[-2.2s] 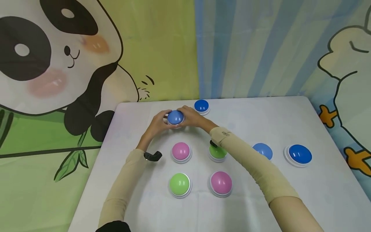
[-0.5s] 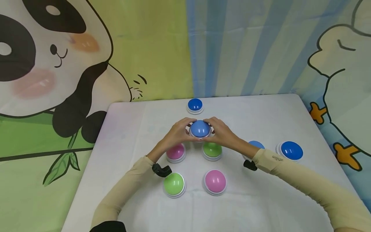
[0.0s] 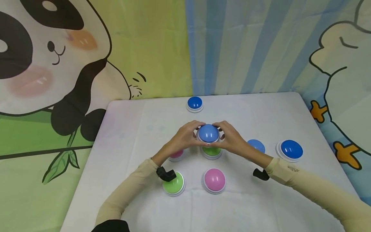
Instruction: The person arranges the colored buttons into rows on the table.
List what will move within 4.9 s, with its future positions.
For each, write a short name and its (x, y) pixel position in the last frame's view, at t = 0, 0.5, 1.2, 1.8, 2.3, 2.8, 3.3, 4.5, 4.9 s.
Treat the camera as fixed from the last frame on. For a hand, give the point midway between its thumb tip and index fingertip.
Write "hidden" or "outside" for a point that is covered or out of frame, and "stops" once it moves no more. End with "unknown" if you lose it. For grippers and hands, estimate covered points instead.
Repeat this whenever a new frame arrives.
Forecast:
light blue dome button: (208, 134) (212, 149) (225, 157) (244, 158) (250, 162) (258, 175) (268, 181) (265, 188) (264, 188)
left hand: (205, 135) (209, 151) (224, 160) (243, 160) (249, 164) (257, 177) (266, 182) (262, 189) (262, 189)
right hand: (209, 135) (214, 152) (229, 161) (248, 163) (253, 165) (262, 179) (270, 185) (264, 191) (263, 190)

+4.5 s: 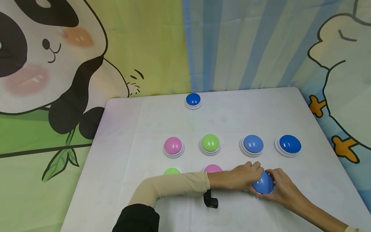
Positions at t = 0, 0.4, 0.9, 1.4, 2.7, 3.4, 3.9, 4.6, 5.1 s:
dark blue dome button: (193, 100) (193, 100) (193, 100) (193, 100) (193, 100) (191, 101) (192, 101) (195, 104) (196, 110)
left hand: (260, 185) (260, 185) (258, 174) (224, 141) (183, 105) (188, 103) (189, 102) (192, 105) (193, 111)
right hand: (262, 186) (261, 185) (262, 176) (240, 150) (196, 106) (194, 101) (193, 102) (196, 106) (197, 112)

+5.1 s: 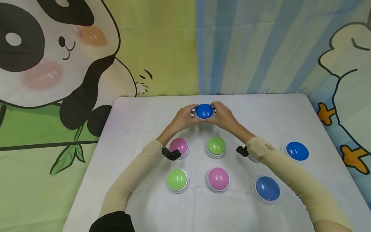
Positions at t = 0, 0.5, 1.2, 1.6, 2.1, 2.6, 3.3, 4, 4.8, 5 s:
dark blue dome button: (204, 112) (206, 119) (220, 122) (234, 122) (239, 128) (246, 141) (268, 148) (288, 151) (301, 177) (310, 178)
left hand: (200, 113) (202, 122) (216, 125) (229, 124) (234, 130) (240, 144) (263, 150) (283, 154) (298, 181) (304, 182)
right hand: (205, 114) (207, 122) (222, 125) (236, 126) (242, 132) (248, 146) (271, 154) (290, 158) (303, 185) (310, 185)

